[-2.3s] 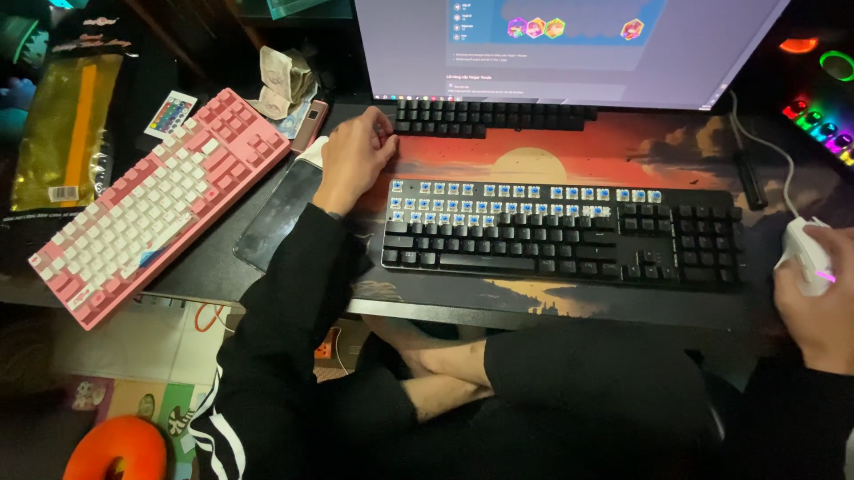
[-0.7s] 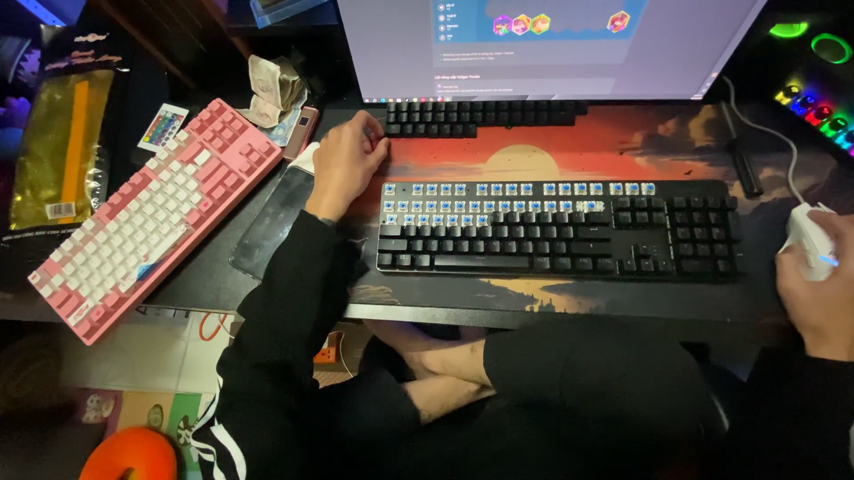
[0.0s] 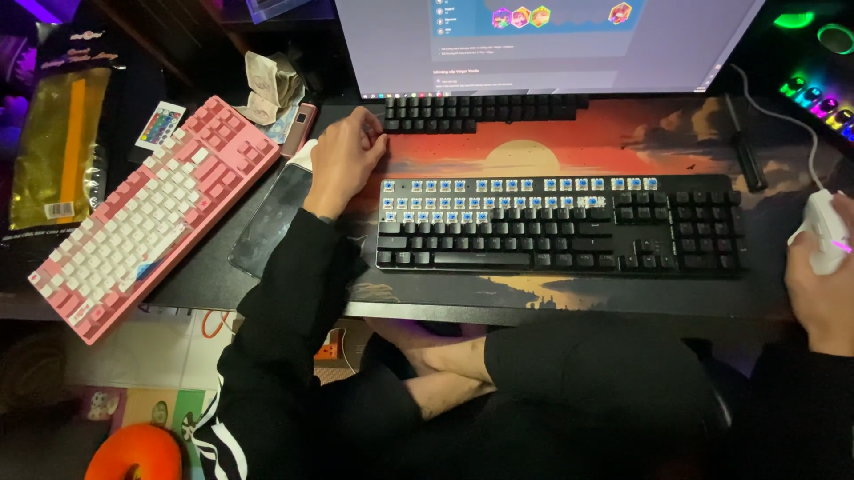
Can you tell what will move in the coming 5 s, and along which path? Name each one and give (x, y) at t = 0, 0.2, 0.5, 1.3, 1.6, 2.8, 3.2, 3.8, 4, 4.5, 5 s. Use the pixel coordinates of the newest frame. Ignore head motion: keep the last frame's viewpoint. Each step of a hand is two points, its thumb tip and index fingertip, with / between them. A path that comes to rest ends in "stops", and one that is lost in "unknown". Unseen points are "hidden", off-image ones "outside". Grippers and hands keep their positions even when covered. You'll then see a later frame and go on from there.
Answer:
white wired mouse: (825, 231) (825, 230) (824, 232) (819, 237) (806, 241) (831, 238) (827, 239) stops
right hand: (811, 239)/(840, 200) (813, 239)/(836, 201) (811, 240)/(836, 203) (803, 248)/(829, 210) (791, 255)/(806, 215) (814, 246)/(835, 211) (814, 247)/(837, 214) (810, 245)/(845, 209) stops

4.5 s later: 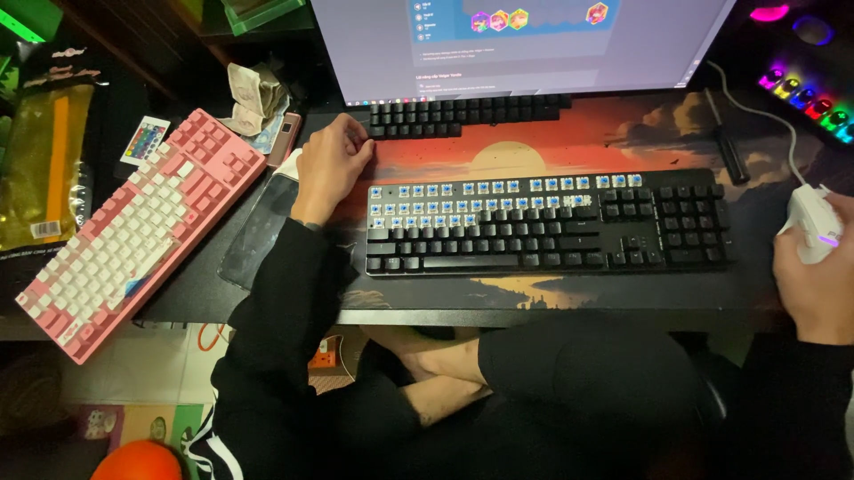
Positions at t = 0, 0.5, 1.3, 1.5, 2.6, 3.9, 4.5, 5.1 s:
black keycap: (484, 217) (484, 217) (484, 217) (484, 217) (484, 217) (493, 229) (480, 146) (471, 144)
left hand: (369, 146)/(359, 144) (369, 145)/(359, 143) (370, 145)/(359, 143) (369, 146)/(359, 145) (369, 147)/(358, 143) (380, 155)/(369, 162) stops
right hand: (796, 233)/(830, 199) (797, 232)/(832, 198) (797, 232)/(832, 201) (800, 230)/(840, 204) (796, 231)/(819, 192) (505, 243)/(503, 226) (490, 153)/(486, 137) (479, 150)/(477, 137)

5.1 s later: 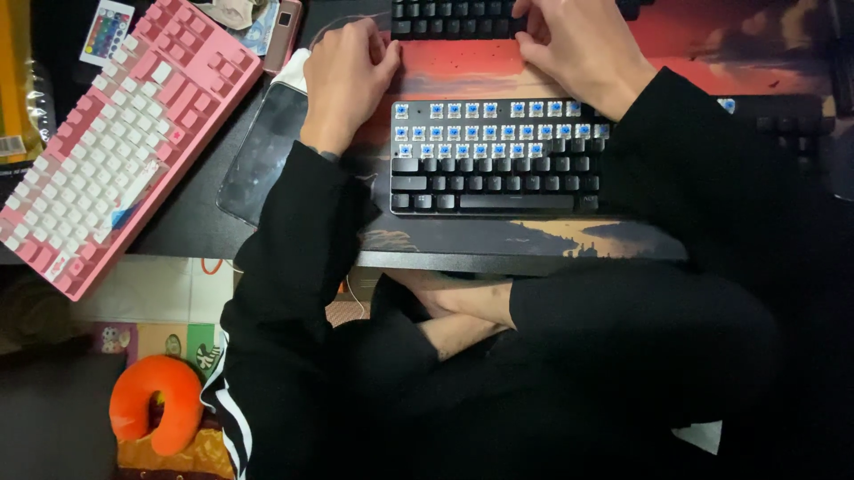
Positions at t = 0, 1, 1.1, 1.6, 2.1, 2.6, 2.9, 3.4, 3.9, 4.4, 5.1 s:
black keycap: (556, 147) (550, 139) (551, 136) (556, 64) (536, 24) stops
black keycap: (575, 147) (575, 147) (575, 147) (575, 147) (575, 147) (575, 147) (575, 147) (570, 143) (571, 137) (566, 33) (549, 25)
left hand: (393, 43)/(377, 54) (385, 34)/(362, 54) (384, 34)/(362, 53) (390, 36)/(369, 55) (392, 39)/(373, 56) (394, 40)/(372, 59) (389, 41)/(368, 50) (389, 42)/(373, 29) stops
right hand: (525, 36)/(525, 16) (561, 164)/(551, 135) (559, 163)/(553, 134) (568, 80)/(550, 58) (542, 32)/(540, 15) (542, 31)/(542, 11) (569, 99)/(568, 84) (573, 163)/(568, 132) (578, 158)/(580, 139) (568, 50)/(571, 13) (553, 34)/(554, 13)

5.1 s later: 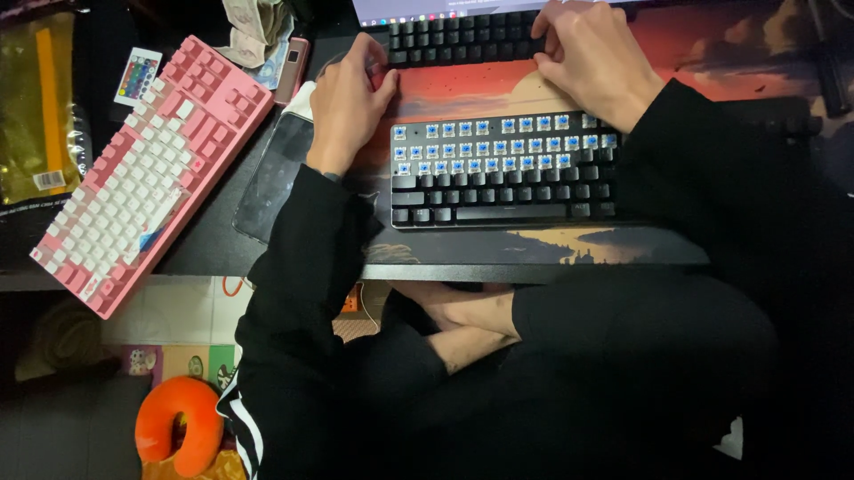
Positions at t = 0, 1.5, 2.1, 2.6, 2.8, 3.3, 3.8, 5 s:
black keycap: (583, 156) (572, 100) (554, 47) stops
black keycap: (603, 155) (603, 155) (603, 155) (603, 155) (603, 155) (606, 154) (594, 50) (573, 40)
right hand: (544, 56)/(544, 37) (582, 116)/(571, 90) (561, 57)/(560, 36) (575, 71)/(574, 53) (612, 162)/(606, 140) (611, 172)/(612, 145) (592, 69)/(592, 45) (582, 50)/(573, 19)

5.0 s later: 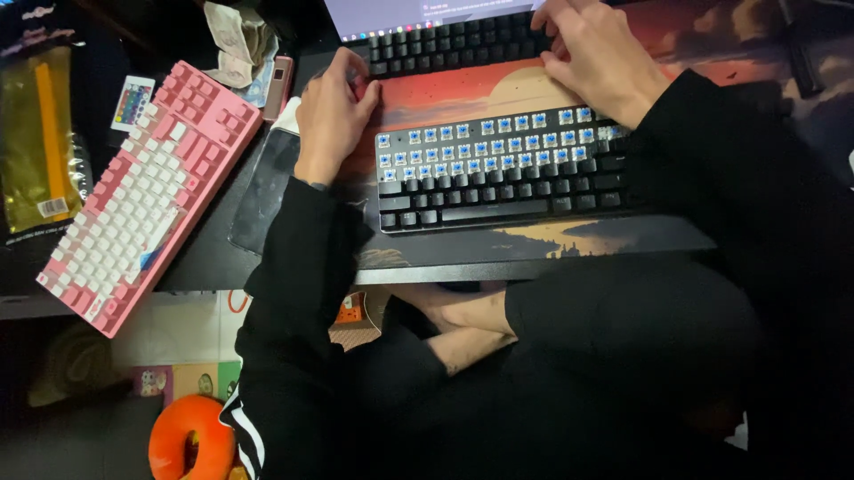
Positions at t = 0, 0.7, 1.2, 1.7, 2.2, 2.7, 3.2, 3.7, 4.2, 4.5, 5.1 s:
black keycap: (599, 148) (599, 148) (599, 150) (594, 84) (561, 48) stops
wide black keycap: (621, 144) (621, 144) (621, 144) (621, 144) (621, 144) (621, 144) (623, 150) (620, 132) (587, 50) (578, 48) (577, 51)
right hand: (553, 54)/(541, 26) (625, 158)/(619, 135) (612, 166)/(600, 144) (597, 108)/(594, 83) (569, 58)/(572, 37) (570, 58)/(574, 43) (632, 170)/(624, 143) (627, 130)/(627, 106) (595, 61)/(589, 40) (588, 59)/(577, 34) (593, 60)/(595, 40)

